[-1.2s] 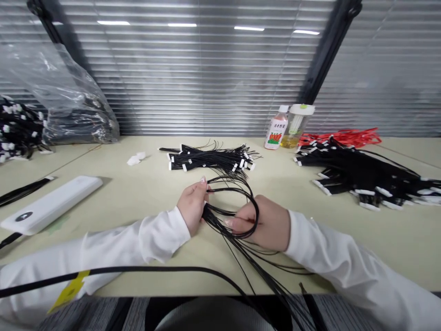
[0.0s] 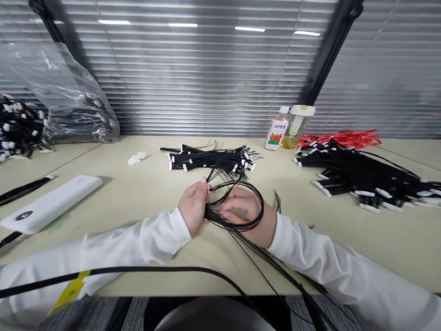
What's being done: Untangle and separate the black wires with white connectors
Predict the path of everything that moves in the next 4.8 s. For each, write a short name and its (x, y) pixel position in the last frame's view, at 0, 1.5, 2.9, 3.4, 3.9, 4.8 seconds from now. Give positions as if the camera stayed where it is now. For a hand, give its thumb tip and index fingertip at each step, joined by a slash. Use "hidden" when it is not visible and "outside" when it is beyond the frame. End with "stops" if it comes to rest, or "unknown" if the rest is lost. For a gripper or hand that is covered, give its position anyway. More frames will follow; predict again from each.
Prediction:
black wire harness with white connectors: (230, 215) (238, 225) (238, 239) (232, 220) (232, 228) (235, 229)
left hand: (208, 180)/(213, 194) (215, 184)/(218, 200) (225, 193)/(224, 211) (214, 181)/(214, 198) (215, 182)/(214, 197) (218, 181)/(216, 198)
right hand: (226, 213)/(224, 218) (254, 180)/(248, 173) (234, 204)/(234, 208) (240, 207)/(264, 207) (227, 221)/(234, 225) (219, 217)/(230, 228)

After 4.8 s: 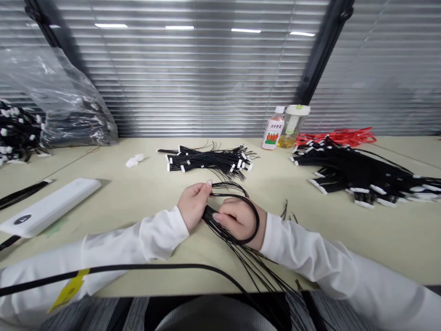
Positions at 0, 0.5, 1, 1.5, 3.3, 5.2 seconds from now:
black wire harness with white connectors: (230, 227) (226, 214) (226, 213) (232, 229) (223, 207) (228, 212)
left hand: (214, 181)/(212, 198) (206, 175)/(209, 191) (203, 177)/(208, 192) (210, 183)/(213, 200) (198, 175)/(204, 187) (207, 177)/(211, 193)
right hand: (214, 216)/(226, 227) (239, 194)/(246, 199) (272, 162)/(264, 151) (232, 196)/(238, 203) (230, 215)/(226, 217) (218, 217)/(222, 224)

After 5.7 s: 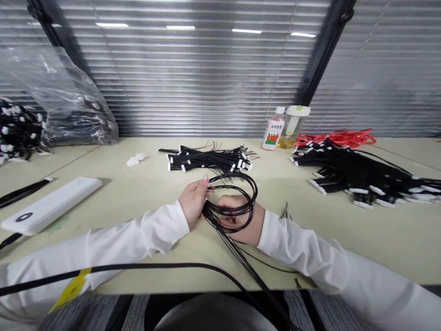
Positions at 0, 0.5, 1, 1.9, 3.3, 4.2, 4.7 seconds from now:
black wire harness with white connectors: (229, 211) (229, 213) (228, 210) (228, 216) (230, 226) (231, 228) (225, 214)
right hand: (219, 220)/(226, 220) (221, 218)/(224, 223) (231, 208)/(231, 210) (253, 172)/(245, 160) (235, 191)/(237, 196) (231, 196)/(232, 197) (227, 219)/(246, 231)

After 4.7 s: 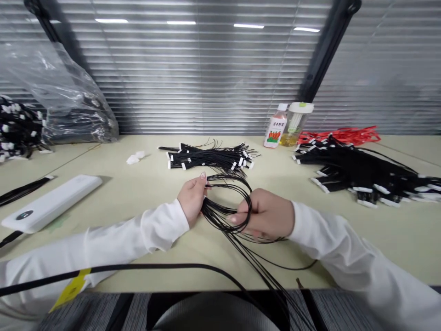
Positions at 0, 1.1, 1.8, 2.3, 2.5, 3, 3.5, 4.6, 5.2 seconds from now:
black wire harness with white connectors: (226, 212) (229, 218) (228, 212) (232, 224) (233, 227) (232, 228) (235, 231) (225, 202) (224, 198)
left hand: (206, 173)/(210, 188) (212, 176)/(214, 192) (206, 175)/(211, 191) (212, 180)/(214, 197) (214, 182)/(215, 198) (215, 182)/(216, 199) (221, 184)/(219, 201) (198, 171)/(206, 186) (197, 170)/(204, 183)
right hand: (228, 218)/(248, 230) (227, 219)/(231, 224) (276, 155)/(268, 151) (239, 193)/(244, 204) (237, 196)/(242, 206) (238, 198)/(245, 209) (234, 199)/(236, 207) unknown

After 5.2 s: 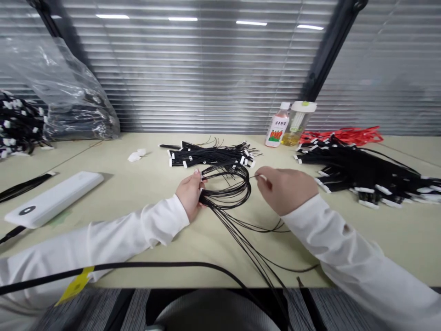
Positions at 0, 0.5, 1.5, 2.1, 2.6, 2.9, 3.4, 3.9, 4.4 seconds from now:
black wire harness with white connectors: (226, 197) (224, 199) (233, 225) (235, 229) (236, 230) (233, 223) (231, 211) (232, 217) (233, 220)
left hand: (199, 168)/(206, 181) (198, 167)/(205, 182) (216, 178)/(217, 195) (220, 180)/(219, 198) (223, 183)/(220, 202) (219, 178)/(219, 195) (214, 172)/(215, 189) (213, 174)/(214, 190) (215, 176)/(215, 192)
right hand: (264, 178)/(261, 178) (277, 163)/(282, 139) (235, 196)/(239, 202) (233, 197)/(233, 201) (232, 198)/(231, 202) (236, 198)/(238, 196) (237, 201)/(263, 203) (224, 212)/(235, 222) (224, 217)/(229, 221)

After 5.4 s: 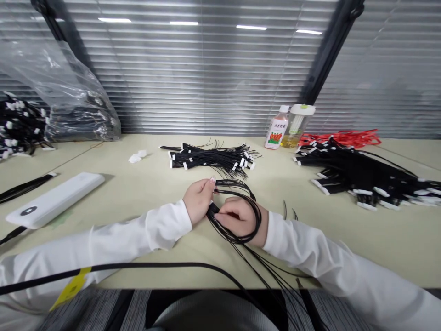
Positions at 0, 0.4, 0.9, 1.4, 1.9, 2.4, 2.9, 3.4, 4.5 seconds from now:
black wire harness with white connectors: (234, 222) (234, 222) (232, 214) (232, 212) (234, 225) (237, 231) (237, 233) stops
left hand: (217, 177)/(215, 195) (218, 178)/(215, 196) (214, 175)/(215, 191) (210, 175)/(213, 191) (217, 180)/(219, 197) (222, 185)/(221, 202) (223, 187)/(222, 204) (223, 187)/(222, 203) (227, 189)/(222, 208)
right hand: (218, 216)/(226, 225) (215, 217)/(227, 224) (244, 205)/(247, 207) (304, 143)/(302, 131) (246, 191)/(237, 191) (233, 197)/(239, 187) (233, 198)/(239, 190) stops

